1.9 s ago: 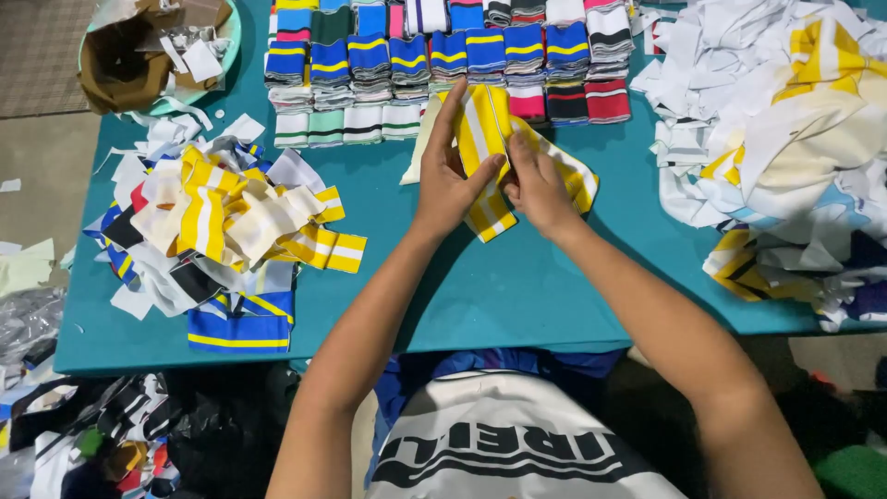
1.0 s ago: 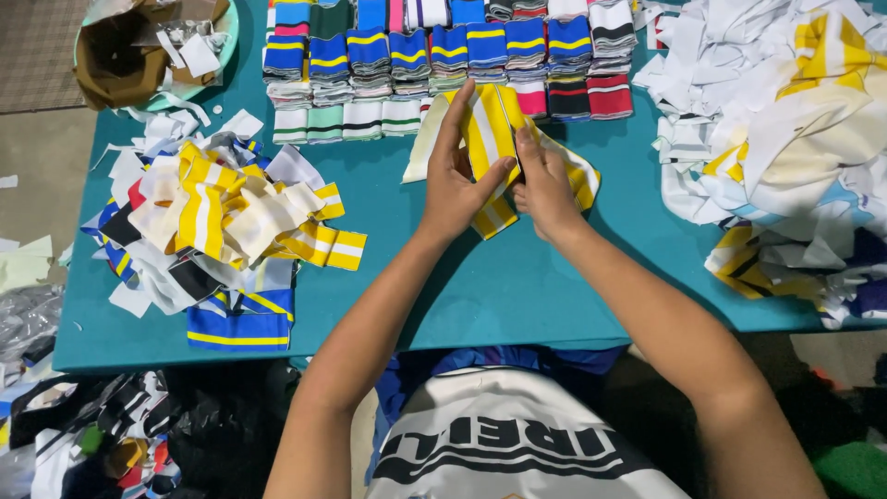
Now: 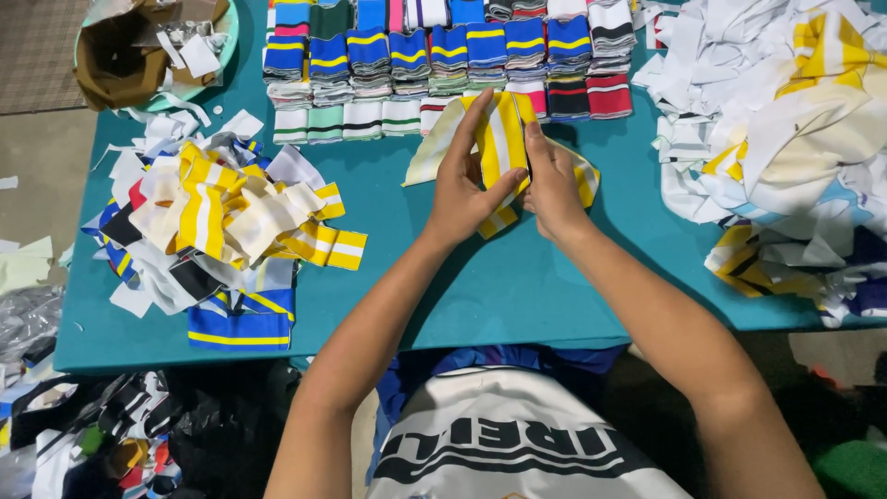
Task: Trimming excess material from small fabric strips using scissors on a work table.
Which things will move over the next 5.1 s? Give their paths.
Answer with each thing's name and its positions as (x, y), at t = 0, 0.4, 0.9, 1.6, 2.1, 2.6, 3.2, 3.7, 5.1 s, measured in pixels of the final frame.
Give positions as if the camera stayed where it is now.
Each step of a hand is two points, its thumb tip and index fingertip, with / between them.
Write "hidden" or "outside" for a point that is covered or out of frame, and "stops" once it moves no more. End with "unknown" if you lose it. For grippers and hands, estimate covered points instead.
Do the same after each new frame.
yellow and white striped fabric: (502, 143) (509, 147) (512, 151) (513, 152) (499, 142) (512, 130) (508, 152) (503, 125) (487, 139)
small red-handled scissors: (528, 159) (535, 164) (539, 166) (540, 166) (531, 165) (614, 116) (597, 97) (582, 83) (511, 141)
left hand: (524, 168)/(490, 96) (533, 179)/(502, 100) (537, 185)/(511, 105) (540, 196)/(516, 100) (526, 172)/(488, 84) (433, 112)/(440, 80) (473, 169)/(483, 150) (469, 108)/(474, 89) (498, 152)/(482, 86)
right hand: (530, 126)/(513, 140) (538, 121)/(520, 134) (545, 118)/(524, 131) (545, 99)/(533, 126) (530, 117)/(524, 178) (596, 110)/(597, 107) (545, 166)/(560, 131) (551, 114)/(556, 108) (517, 125)/(502, 160)

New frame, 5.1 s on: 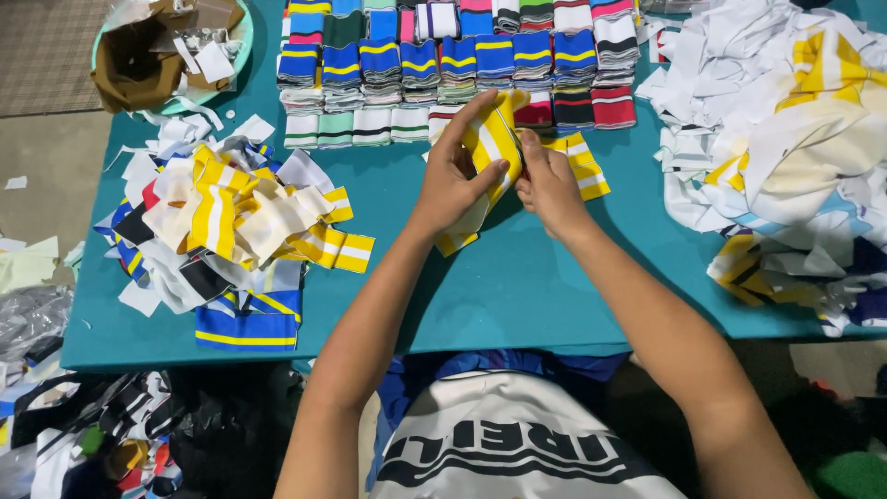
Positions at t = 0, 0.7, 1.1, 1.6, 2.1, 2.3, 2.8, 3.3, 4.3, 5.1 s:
yellow and white striped fabric: (496, 147) (497, 147) (498, 145) (496, 144) (500, 146) (498, 145) (501, 148) (505, 152) (508, 160) (518, 147)
small red-handled scissors: (518, 150) (521, 152) (521, 152) (521, 152) (524, 156) (524, 156) (525, 157) (528, 160) (529, 163) (613, 155)
left hand: (507, 160)/(492, 96) (510, 167)/(498, 96) (512, 168)/(495, 95) (511, 167)/(492, 93) (513, 173)/(501, 97) (512, 170)/(496, 94) (512, 174)/(504, 97) (518, 178)/(510, 101) (516, 191)/(516, 100) (451, 126)/(455, 95)
right hand: (525, 135)/(509, 168) (527, 134)/(512, 163) (524, 136)/(510, 164) (525, 137)/(511, 165) (526, 135)/(512, 159) (527, 135)/(515, 169) (527, 136)/(516, 164) (528, 134)/(515, 160) (530, 132)/(515, 158) (603, 169)/(604, 155)

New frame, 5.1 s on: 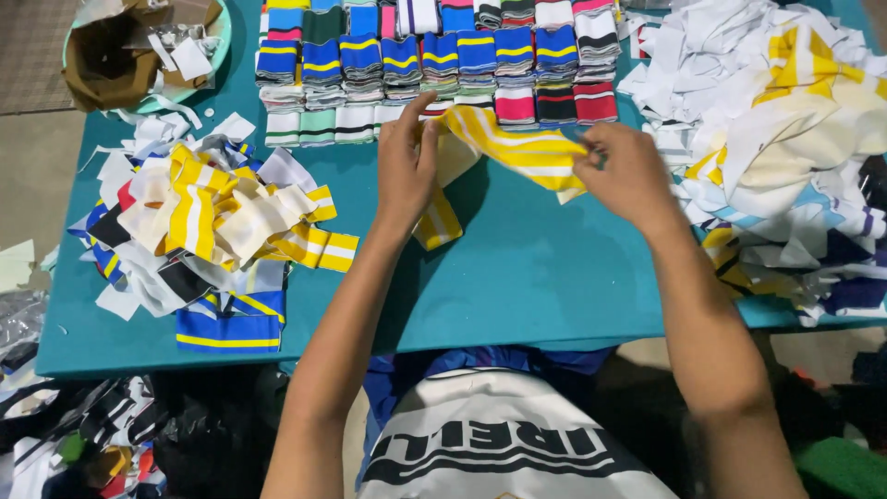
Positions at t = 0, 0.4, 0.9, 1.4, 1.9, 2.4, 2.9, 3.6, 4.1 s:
yellow and white striped fabric: (499, 146) (496, 198) (482, 207) (508, 176) (508, 170) (502, 165) (501, 156) (493, 151) (491, 147)
small red-handled scissors: (593, 152) (557, 171) (514, 193) (564, 142) (556, 131) (547, 145) (500, 186) (507, 171) (507, 172)
left hand: (432, 126)/(434, 94) (456, 216)/(459, 161) (432, 188)/(438, 150) (453, 176)/(459, 123) (468, 164)/(479, 123) (475, 164)/(477, 113) (477, 160)/(469, 104) (497, 171)/(477, 95) (501, 181)/(486, 99)
right hand: (584, 167)/(584, 153) (523, 184)/(528, 153) (505, 204)/(503, 192) (539, 175)/(541, 162) (538, 156)/(538, 153) (527, 141)/(532, 125) (496, 163)/(481, 192) (513, 139)/(509, 200) (507, 140)/(511, 194)

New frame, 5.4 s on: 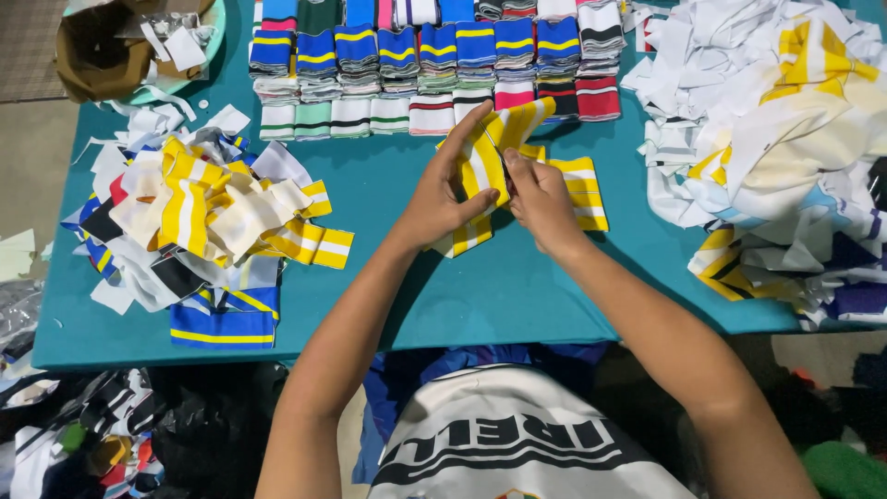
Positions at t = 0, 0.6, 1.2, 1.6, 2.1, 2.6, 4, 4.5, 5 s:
yellow and white striped fabric: (492, 155) (493, 162) (495, 167) (496, 167) (496, 170) (496, 168) (481, 142) (474, 161) (472, 145)
small red-handled scissors: (507, 176) (511, 176) (513, 172) (513, 171) (513, 172) (511, 168) (551, 127) (542, 118) (505, 182)
left hand: (500, 195)/(489, 104) (504, 203)/(497, 108) (505, 212)/(504, 113) (504, 217)/(508, 115) (499, 220)/(507, 114) (499, 221)/(507, 115) (424, 145)/(434, 142) (463, 131)/(416, 104) (466, 137)/(379, 77)
right hand: (505, 141)/(513, 194) (507, 140)/(518, 190) (509, 138)/(518, 188) (510, 142)/(518, 187) (512, 142)/(517, 191) (515, 142)/(510, 190) (532, 144)/(532, 131) (511, 110)/(514, 108) (499, 155)/(496, 180)

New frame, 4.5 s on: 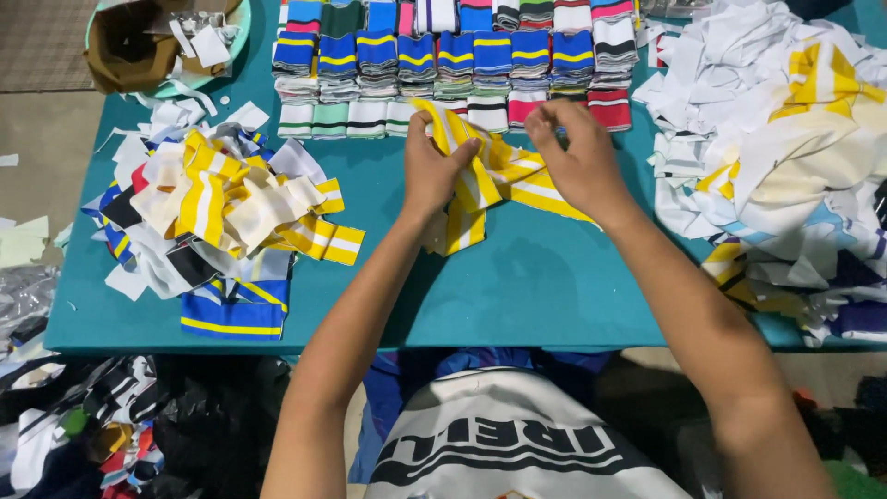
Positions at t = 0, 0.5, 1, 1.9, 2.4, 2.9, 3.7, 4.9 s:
yellow and white striped fabric: (488, 169) (488, 154) (502, 161) (505, 159) (502, 154) stops
small red-handled scissors: (557, 130) (517, 191) (509, 189) (511, 179) stops
left hand: (479, 140)/(434, 112) (482, 146)/(401, 85) (485, 165)/(477, 97) (506, 177)/(492, 105) (501, 173)/(480, 100) (506, 176)/(477, 95) (498, 173)/(481, 101) (506, 174)/(481, 95)
right hand: (527, 122)/(530, 119) (512, 164)/(509, 189) (506, 163)/(488, 172) (510, 156)/(505, 191) (514, 159)/(504, 190) (515, 159)/(512, 193) (512, 159)/(503, 191) (516, 157)/(511, 191)

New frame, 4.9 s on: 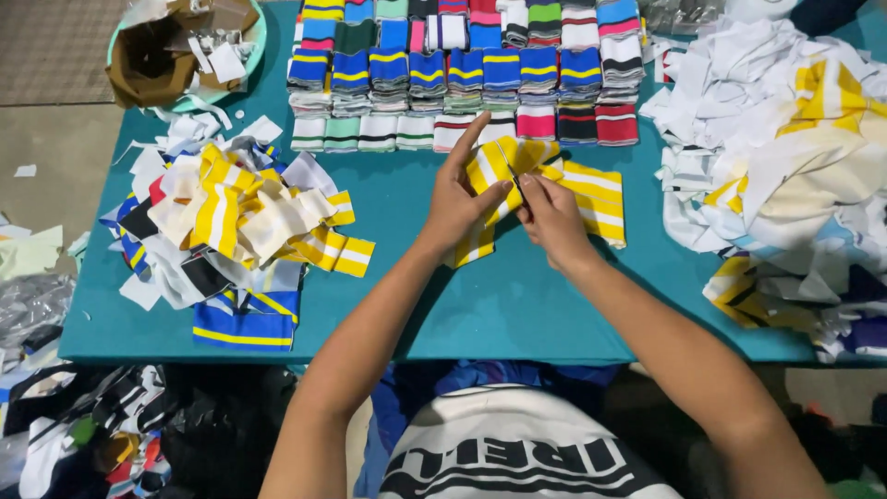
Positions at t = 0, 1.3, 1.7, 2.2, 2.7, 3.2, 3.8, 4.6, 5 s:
yellow and white striped fabric: (506, 172) (508, 178) (507, 177) (510, 177) (509, 179) (510, 183) (512, 184) (506, 190) (501, 177)
small red-handled scissors: (520, 190) (526, 193) (527, 195) (528, 197) (528, 198) (528, 199) (530, 198) (552, 177) (556, 175)
left hand: (516, 189)/(492, 112) (519, 199)/(494, 115) (518, 199)/(494, 115) (521, 204)/(499, 117) (520, 205)/(501, 120) (521, 208)/(503, 119) (524, 213)/(510, 121) (473, 151)/(481, 117) (493, 179)/(480, 113)
right hand: (525, 172)/(519, 205) (525, 166)/(525, 204) (526, 168)/(527, 205) (527, 168)/(526, 203) (530, 167)/(526, 205) (531, 169)/(524, 205) (534, 169)/(527, 200) (521, 175)/(537, 171) (552, 185)/(553, 177)

